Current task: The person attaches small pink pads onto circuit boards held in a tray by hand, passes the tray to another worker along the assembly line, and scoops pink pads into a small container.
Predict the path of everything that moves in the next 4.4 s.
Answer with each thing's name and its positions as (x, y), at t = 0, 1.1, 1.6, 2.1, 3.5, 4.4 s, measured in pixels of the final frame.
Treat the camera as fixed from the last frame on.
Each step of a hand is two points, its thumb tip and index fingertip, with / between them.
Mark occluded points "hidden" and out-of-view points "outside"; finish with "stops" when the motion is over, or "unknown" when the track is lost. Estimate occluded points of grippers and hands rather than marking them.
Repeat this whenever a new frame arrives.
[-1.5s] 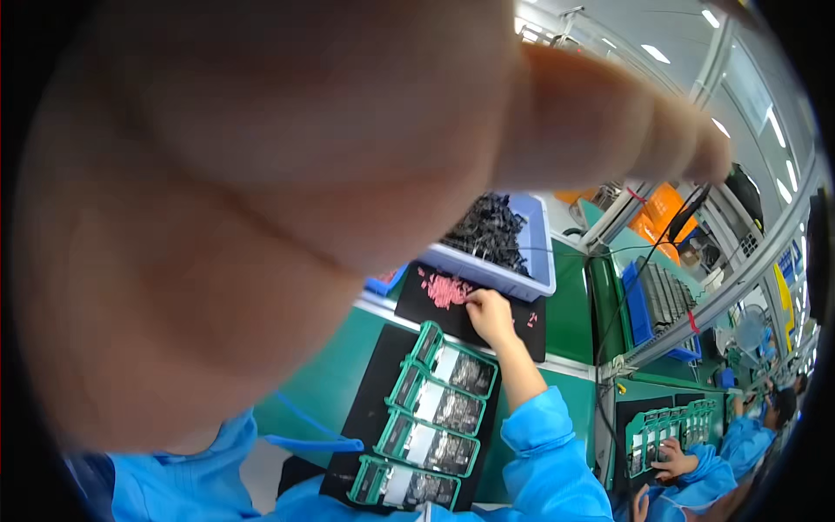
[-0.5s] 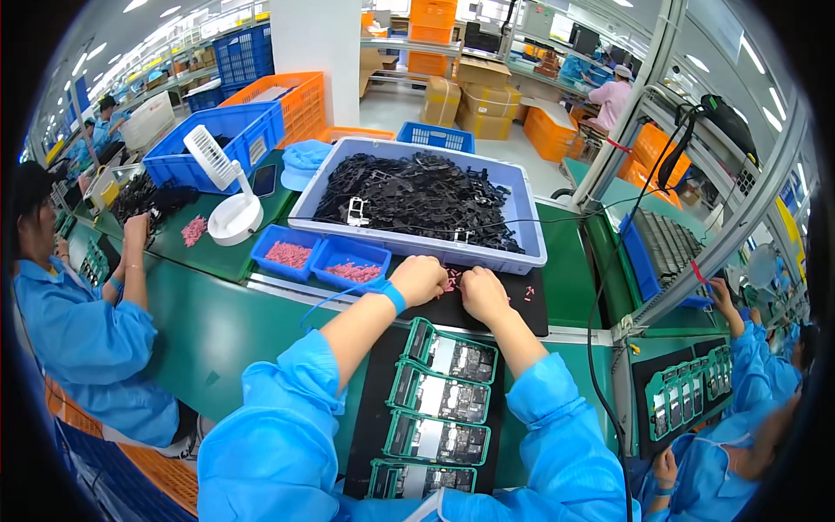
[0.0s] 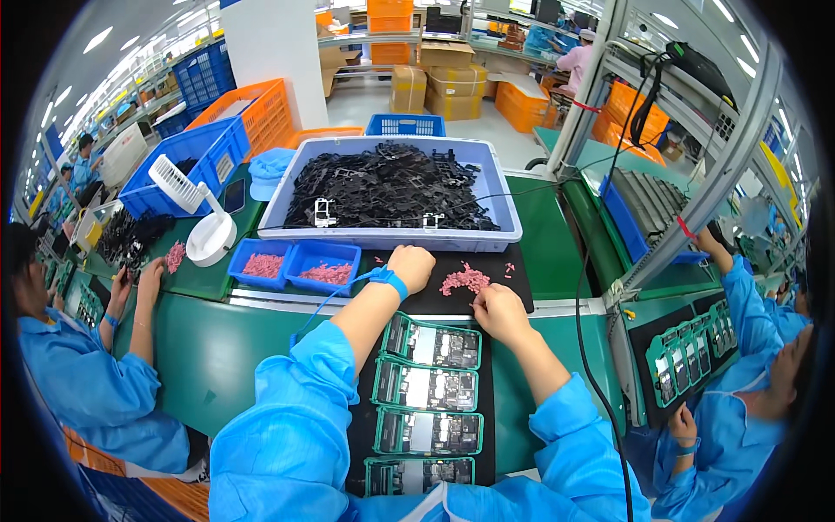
left hand: (427, 271)/(422, 271) (455, 350)/(453, 349) (459, 355)/(460, 351) (460, 362)/(457, 355) (414, 300)/(413, 298) (430, 293)/(430, 289)
right hand: (478, 305)/(481, 305) (494, 362)/(496, 360) (484, 377)/(488, 375) (478, 393)/(480, 390) (477, 349)/(469, 343) (466, 284)/(464, 281)

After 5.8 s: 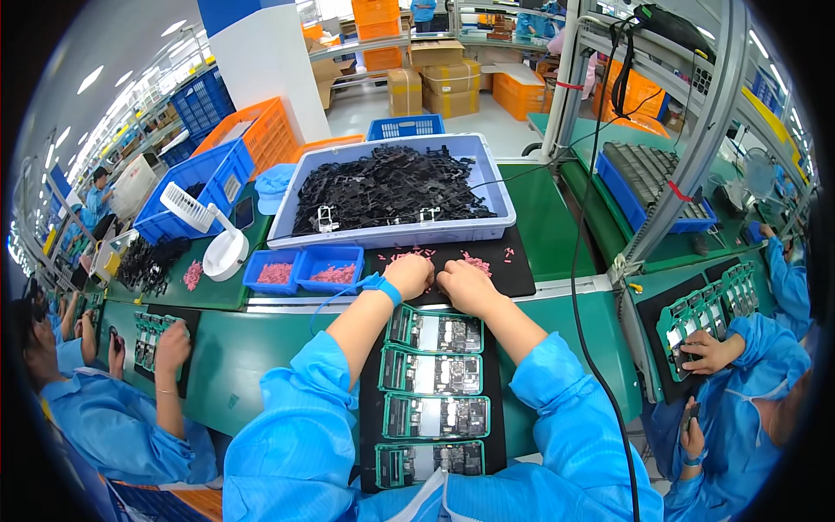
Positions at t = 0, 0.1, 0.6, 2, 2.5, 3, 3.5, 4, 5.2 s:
left hand: (426, 284)/(425, 282) (426, 284)/(426, 282) (425, 288)/(425, 283) (459, 364)/(456, 362) (461, 317)/(457, 316) (463, 315)/(462, 312) (459, 321)/(458, 320) (447, 303)/(449, 301) (423, 285)/(424, 285)
right hand: (447, 290)/(447, 286) (444, 290)/(446, 287) (446, 288)/(446, 285) (499, 352)/(501, 351) (500, 355)/(501, 354) (498, 356)/(498, 355) (472, 353)/(476, 352) (479, 367)/(477, 363) (492, 331)/(495, 330)

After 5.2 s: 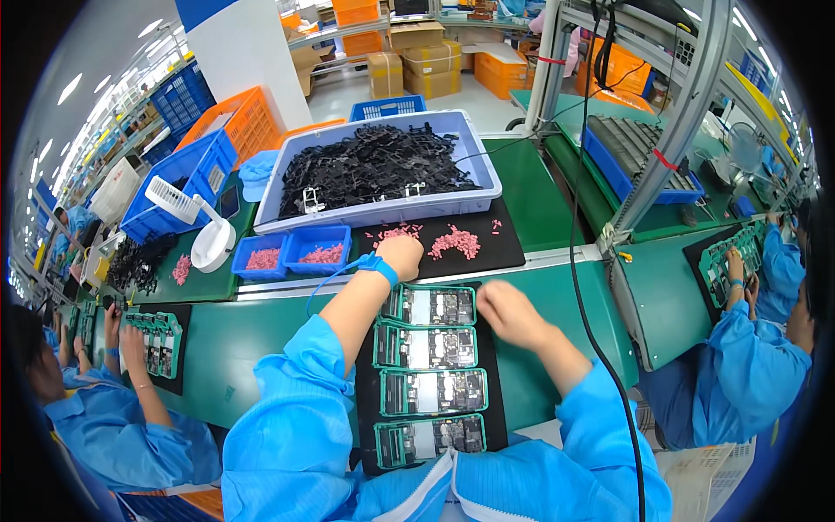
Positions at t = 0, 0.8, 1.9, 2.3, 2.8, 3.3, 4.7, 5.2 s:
left hand: (407, 264)/(408, 264) (456, 369)/(455, 365) (448, 394)/(443, 391) (439, 392)/(435, 391) (437, 389)/(433, 387) (438, 390)/(434, 387) (452, 369)/(452, 366) (441, 372)/(441, 367)
right hand: (479, 306)/(482, 304) (498, 373)/(501, 371) (473, 402)/(476, 400) (468, 419)/(470, 416) (478, 420)/(472, 415) (483, 384)/(486, 381) (462, 373)/(464, 367) (468, 368)/(471, 365)

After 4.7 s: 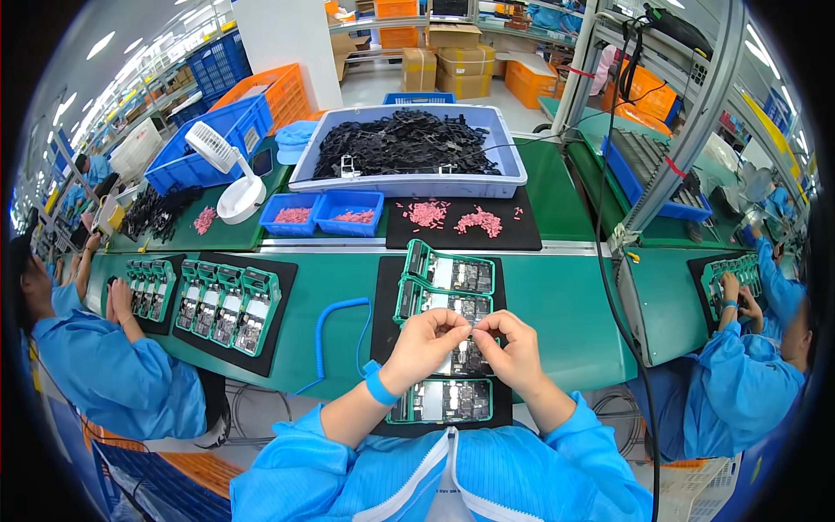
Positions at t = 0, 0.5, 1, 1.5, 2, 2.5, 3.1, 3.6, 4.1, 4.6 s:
black tray with four green circuit board housings: (444, 335) (444, 335) (444, 335) (444, 335) (444, 335) (467, 337) (491, 345) (632, 314) (630, 309) (637, 316)
black tray with four green circuit board housings: (230, 308) (230, 308) (230, 308) (230, 308) (230, 308) (230, 308) (239, 325) (248, 321) (324, 329) (383, 335)
left hand: (468, 329)/(468, 328) (457, 331)/(456, 328) (217, 404)/(218, 404) (136, 446)/(136, 437) (315, 452)/(328, 430) (319, 355)/(328, 341) (198, 290)/(189, 299) (200, 299)/(191, 306) (269, 410)/(274, 399) (371, 424)/(375, 412)
right hand: (477, 335)/(479, 330) (481, 334)/(484, 331) (490, 346)/(489, 340) (489, 344)/(490, 341) (512, 314)/(501, 307) (520, 264)/(524, 270) (577, 301)/(573, 299) (694, 338)/(688, 336) (684, 339)/(689, 331) (657, 351)/(655, 341)

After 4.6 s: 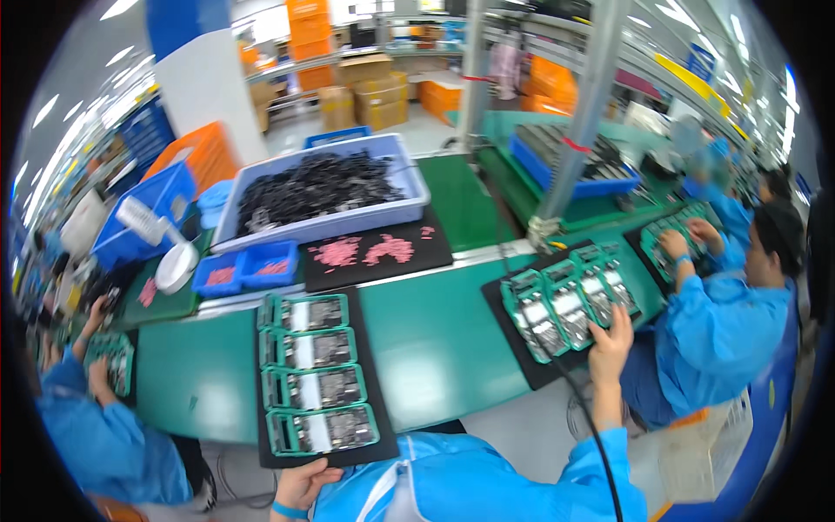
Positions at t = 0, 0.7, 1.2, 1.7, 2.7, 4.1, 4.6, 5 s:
black tray with four green circuit board housings: (317, 376) (378, 365) (363, 362) stops
left hand: (321, 463)/(324, 451) (346, 471)/(355, 459) (284, 284)/(284, 284) (336, 276)/(329, 272) (375, 309)/(375, 310) (381, 316)/(376, 313) (369, 269)/(364, 266) (368, 269)/(366, 269)
right hand: (600, 335)/(594, 326) (372, 268)/(371, 263) (373, 262)/(375, 258) (415, 303)/(418, 304) (411, 303)/(413, 301) (409, 349)/(391, 346) (402, 282)/(399, 278) (386, 266)/(389, 267)

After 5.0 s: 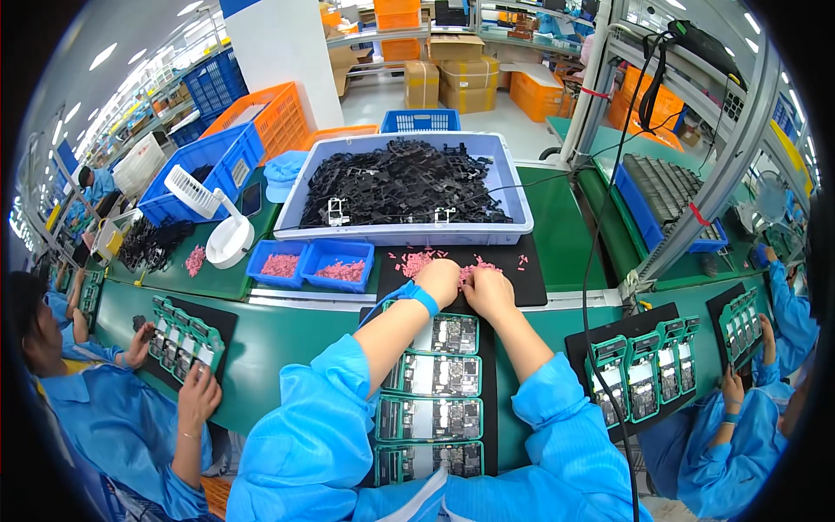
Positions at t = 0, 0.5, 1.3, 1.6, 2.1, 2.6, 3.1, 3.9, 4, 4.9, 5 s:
left hand: (450, 283)/(448, 281) (450, 286)/(451, 284) (455, 313)/(454, 311) (459, 311)/(454, 310) (451, 325)/(450, 323) (439, 285)/(440, 282) (450, 274)/(443, 270) (443, 281)/(440, 280) (444, 286)/(439, 285) (458, 397)/(453, 394) (456, 399)/(455, 395)
right hand: (471, 285)/(473, 286) (486, 297)/(487, 297) (489, 312)/(491, 313) (487, 330)/(489, 330) (471, 356)/(475, 356) (471, 365)/(473, 364) (481, 298)/(481, 298) (471, 286)/(474, 286) (470, 284)/(473, 285) (493, 371)/(494, 371) (493, 371)/(495, 370)

